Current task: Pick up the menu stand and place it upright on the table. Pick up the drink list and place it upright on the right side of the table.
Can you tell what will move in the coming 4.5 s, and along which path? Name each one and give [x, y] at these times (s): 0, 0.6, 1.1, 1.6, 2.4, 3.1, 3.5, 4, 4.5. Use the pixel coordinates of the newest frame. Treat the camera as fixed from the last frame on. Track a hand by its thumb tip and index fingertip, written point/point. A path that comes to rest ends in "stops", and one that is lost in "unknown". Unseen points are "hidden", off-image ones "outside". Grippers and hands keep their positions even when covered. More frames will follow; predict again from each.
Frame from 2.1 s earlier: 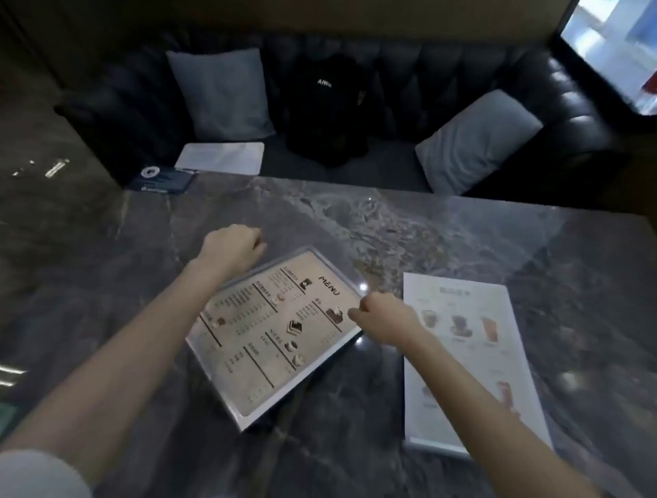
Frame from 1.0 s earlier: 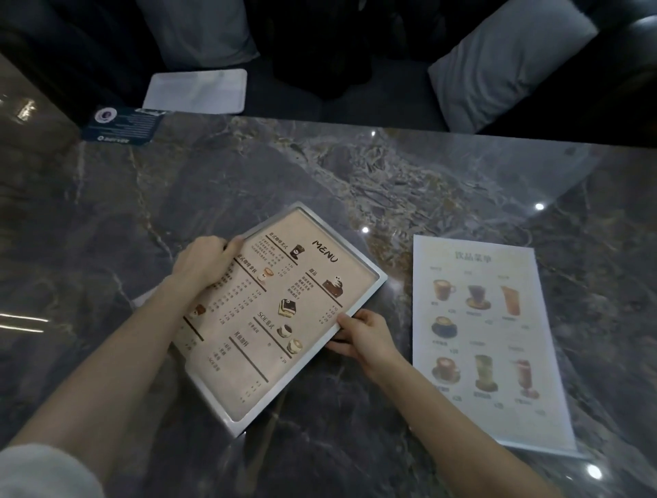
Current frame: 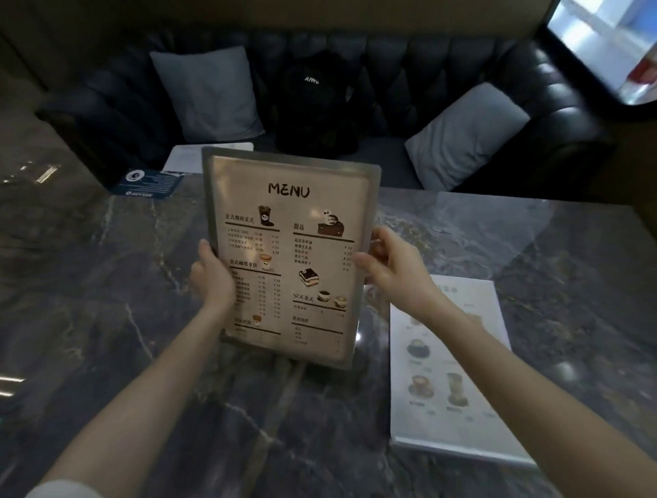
brown menu stand with metal frame: [287, 262] [290, 280] [289, 286] [288, 286] [279, 286] stops
white drink list in acrylic stand: [452, 365] [452, 365] [452, 365] [452, 365] [458, 364] [466, 362] [503, 335] [634, 341] outside
left hand: [201, 242]/[231, 257] [202, 253]/[224, 257] [206, 260]/[231, 260] [231, 276]/[221, 269] [412, 398]/[402, 356] [422, 384]/[398, 371] [424, 334]/[421, 330] [527, 318]/[506, 302] outside
right hand: [355, 252]/[352, 233] [356, 287]/[357, 272] [353, 302]/[355, 288] [364, 308]/[365, 291] [521, 423]/[526, 392] [513, 432]/[525, 413] [521, 427]/[537, 406] [619, 437]/[620, 418] outside

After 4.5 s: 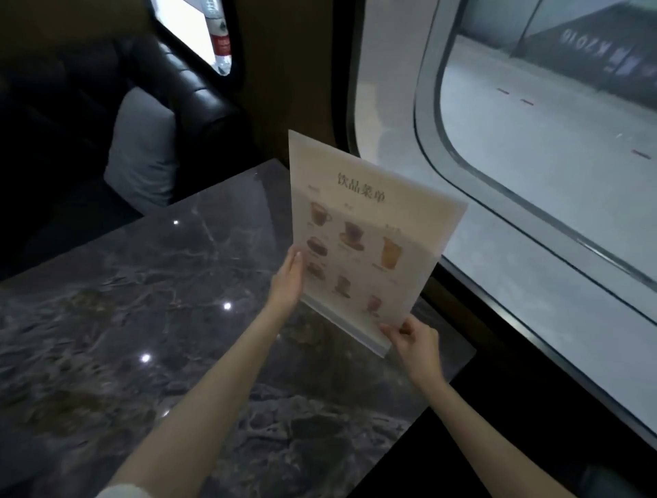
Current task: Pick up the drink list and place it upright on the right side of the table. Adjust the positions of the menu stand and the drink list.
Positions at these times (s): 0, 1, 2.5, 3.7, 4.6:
white drink list in acrylic stand: [354, 255] [411, 241] [416, 237] stops
left hand: [298, 250]/[295, 244] [357, 224]/[355, 222] [137, 364]/[125, 332] outside outside
right hand: [380, 325]/[381, 318] [418, 309]/[420, 314] [168, 344]/[180, 306] outside outside

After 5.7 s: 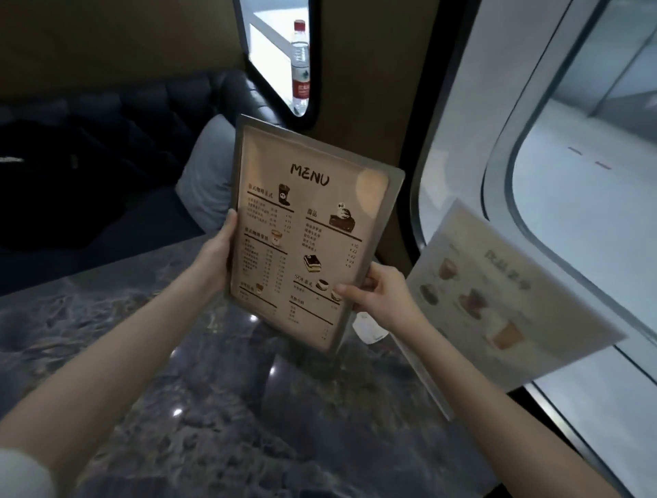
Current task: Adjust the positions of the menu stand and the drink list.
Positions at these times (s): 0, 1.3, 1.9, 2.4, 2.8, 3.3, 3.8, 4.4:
brown menu stand with metal frame: [301, 241] [348, 220] [349, 218] [349, 220] [350, 222] [354, 221] [367, 217] [380, 211]
left hand: [239, 209]/[263, 225] [312, 191]/[316, 204] [329, 224]/[311, 205] [345, 272]/[340, 275] [327, 264]/[337, 268] [322, 265]/[328, 262] [332, 256]/[346, 261] [343, 250]/[354, 256]
right hand: [335, 286]/[337, 270] [356, 265]/[360, 255] [362, 260]/[361, 261] [384, 195]/[378, 200] [394, 180]/[402, 193] [397, 188]/[402, 195] [414, 184]/[418, 194] [428, 179]/[429, 190]

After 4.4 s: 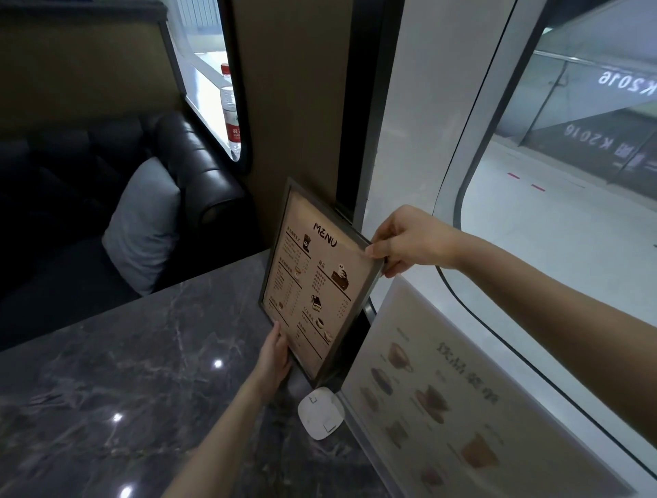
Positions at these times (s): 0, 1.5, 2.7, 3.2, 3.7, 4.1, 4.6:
white drink list in acrylic stand: [436, 413] [427, 412] [405, 395] stops
left hand: [281, 322]/[298, 323] [401, 493]/[376, 439] [373, 475]/[359, 429] [375, 468]/[360, 426] [371, 461]/[361, 428] [372, 460]/[365, 433] [320, 369]/[313, 392]
right hand: [364, 248]/[368, 257] [484, 370]/[484, 370] [466, 342]/[476, 357] [458, 340]/[456, 334] [465, 325]/[446, 308] [462, 331]/[448, 315] [439, 281]/[427, 265]

